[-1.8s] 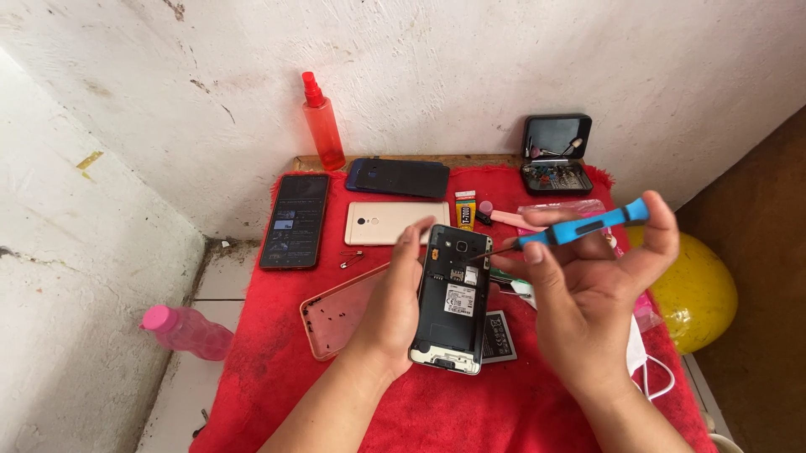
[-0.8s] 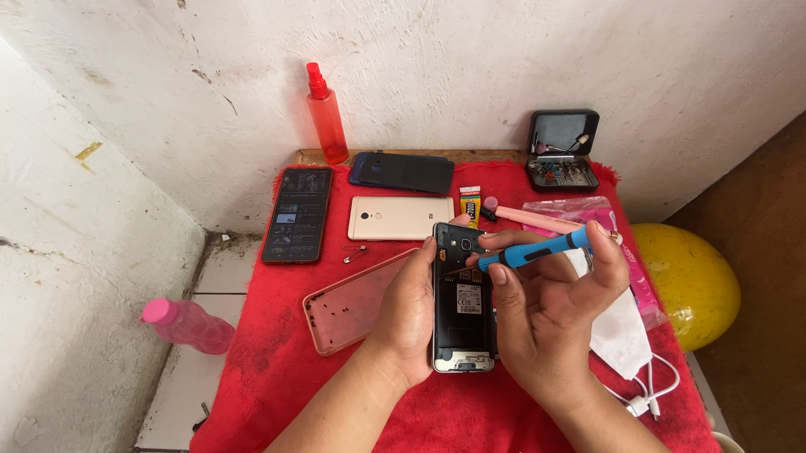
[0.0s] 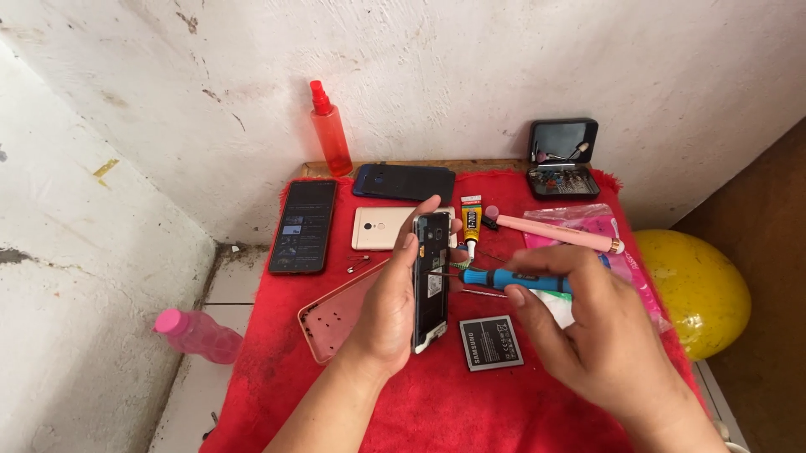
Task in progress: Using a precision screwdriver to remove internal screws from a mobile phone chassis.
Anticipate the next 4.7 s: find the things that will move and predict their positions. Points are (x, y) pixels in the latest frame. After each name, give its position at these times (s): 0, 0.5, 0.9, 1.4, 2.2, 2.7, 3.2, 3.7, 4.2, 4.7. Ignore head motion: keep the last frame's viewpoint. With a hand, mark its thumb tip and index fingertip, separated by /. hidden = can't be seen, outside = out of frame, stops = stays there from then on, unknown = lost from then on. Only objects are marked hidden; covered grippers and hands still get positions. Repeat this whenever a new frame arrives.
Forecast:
black phone with back cover removed: (431, 282) (422, 275) (421, 277) (421, 275) (226, 236) (224, 239) (221, 237) (230, 236) (263, 239) (450, 342)
blue precision screwdriver: (514, 281) (485, 294) (488, 289) (479, 288) (439, 305) (382, 334) (409, 260) (382, 282) (431, 259) (583, 235)
left hand: (410, 234)/(440, 200) (397, 230)/(432, 201) (399, 231)/(434, 198) (400, 231)/(431, 195) (141, 248)/(169, 203) (141, 246)/(167, 204) (132, 249)/(166, 202) (142, 243)/(180, 197) (187, 222)/(217, 188) (462, 256)/(482, 262)
right hand: (516, 295)/(526, 261) (494, 298)/(522, 306) (491, 310)/(504, 267) (483, 309)/(500, 285) (422, 310)/(410, 303) (393, 341)/(373, 332) (401, 247)/(387, 269) (351, 294)/(365, 281) (405, 265)/(420, 251) (572, 222)/(567, 225)

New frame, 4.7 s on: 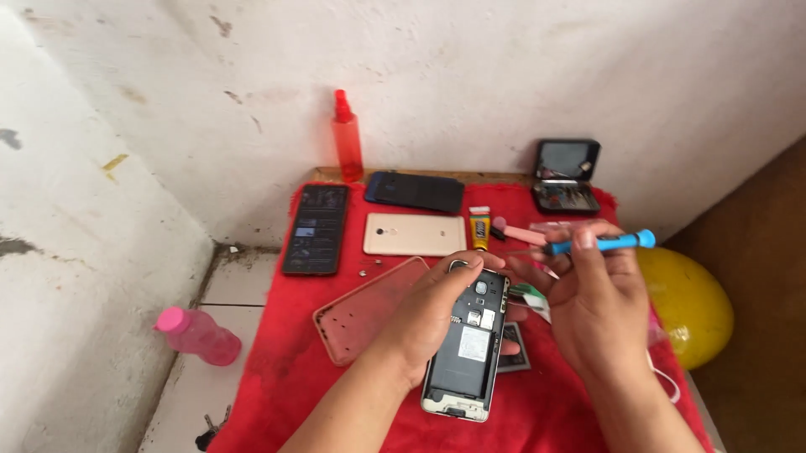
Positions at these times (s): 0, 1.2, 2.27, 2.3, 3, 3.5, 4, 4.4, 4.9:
black phone with back cover removed: (469, 342) (469, 343) (479, 348) (477, 348) (465, 332) (454, 295) stops
blue precision screwdriver: (594, 245) (574, 249) (586, 241) (584, 241) (579, 238) (577, 255) (566, 258) (561, 259) (558, 261)
left hand: (482, 260)/(500, 267) (485, 258)/(489, 274) (498, 268)/(506, 280) (497, 267)/(505, 279) (430, 254)/(482, 250) (404, 238)/(445, 209) stops
right hand: (584, 233)/(580, 236) (561, 240)/(558, 243) (565, 253)/(653, 197) (571, 253)/(654, 194) (554, 250)/(639, 198) (556, 266)/(639, 233) (537, 269)/(624, 240) (534, 270)/(619, 241) (530, 271)/(612, 243)

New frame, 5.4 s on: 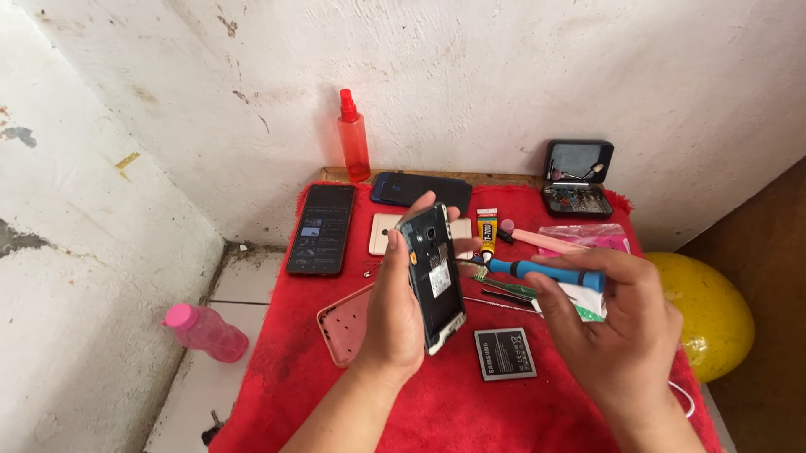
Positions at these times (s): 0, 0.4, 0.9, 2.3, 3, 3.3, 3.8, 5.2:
black phone with back cover removed: (432, 277) (427, 274) (422, 271) (335, 239) (264, 224) (262, 225) (422, 279) (472, 343)
blue precision screwdriver: (535, 272) (509, 282) (506, 280) (502, 275) (399, 312) (403, 309) (548, 256) (590, 254)
left hand: (392, 233)/(434, 197) (399, 223)/(464, 226) (388, 218)/(459, 225) (266, 196)/(339, 175) (278, 189)/(263, 189) (241, 191)/(247, 189) (417, 236)/(412, 196) (477, 261)/(482, 296)
right hand: (532, 281)/(577, 256) (516, 289)/(540, 285) (509, 304)/(520, 275) (504, 283)/(515, 268) (401, 324)/(397, 311) (405, 320)/(403, 305) (547, 257)/(558, 244) (563, 256)/(646, 212)

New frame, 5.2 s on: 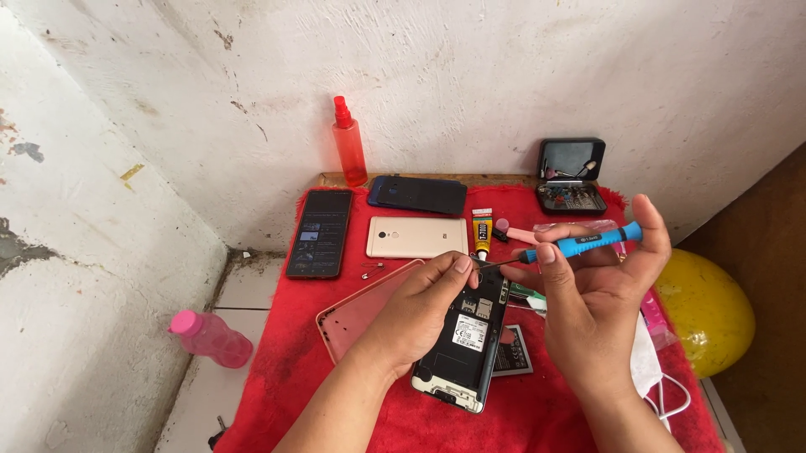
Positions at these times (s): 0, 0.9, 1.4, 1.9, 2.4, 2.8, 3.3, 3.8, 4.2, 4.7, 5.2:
black phone with back cover removed: (463, 337) (464, 336) (462, 331) (421, 253) (493, 285) (494, 313) (508, 329) (505, 330) (504, 329) (503, 327) (445, 294)
blue precision screwdriver: (573, 245) (568, 244) (570, 245) (518, 260) (578, 232) (581, 231) (589, 263) (578, 260) (576, 259) (572, 260) (521, 270)
left hand: (466, 257)/(472, 291) (470, 260)/(473, 290) (463, 252)/(491, 266) (395, 229)/(386, 222) (474, 305)/(468, 257) (499, 304)/(511, 257) (473, 273)/(514, 246) (473, 283)/(509, 247) (471, 287)/(507, 269) (474, 284)/(503, 236) (419, 235)/(467, 218)
right hand: (547, 249)/(625, 203) (539, 249)/(615, 201) (539, 249)/(620, 201) (512, 259)/(551, 213) (574, 229)/(608, 195) (579, 230)/(615, 192) (564, 261)/(665, 238) (552, 262)/(653, 231) (549, 261)/(648, 228) (545, 265)/(639, 233) (533, 285)/(548, 275)

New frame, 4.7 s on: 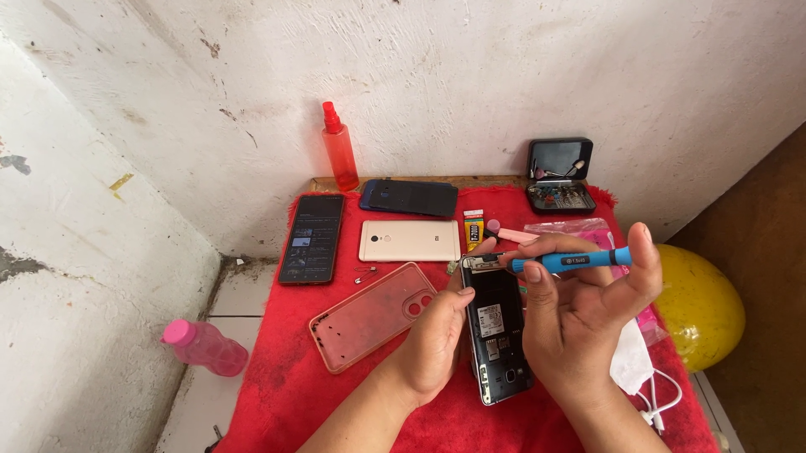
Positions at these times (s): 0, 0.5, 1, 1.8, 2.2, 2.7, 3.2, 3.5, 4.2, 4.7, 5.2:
black phone with back cover removed: (496, 330) (438, 298) (430, 308) (423, 308) (417, 306) (334, 271) (232, 252) (223, 252) (446, 332) (470, 343) (470, 343)
blue precision screwdriver: (562, 262) (512, 273) (503, 279) (498, 282) (484, 278) (515, 266) (400, 301) (379, 300) (581, 233) (571, 232) (570, 233)
left hand: (466, 288)/(494, 239) (410, 240)/(458, 222) (423, 243)/(466, 236) (414, 242)/(455, 237) (408, 238)/(450, 239) (280, 200)/(345, 192) (158, 250)/(166, 230) (145, 250)/(155, 232) (468, 259)/(478, 266) (481, 267)/(496, 278) (484, 269)/(491, 278)
right hand: (535, 267)/(626, 234) (524, 287)/(538, 277) (528, 280)/(562, 308) (501, 302)/(514, 272) (494, 295)/(512, 283) (524, 283)/(526, 259) (386, 322)/(392, 302) (368, 320)/(376, 300) (569, 246)/(641, 197) (555, 248)/(615, 196) (549, 246)/(618, 195)

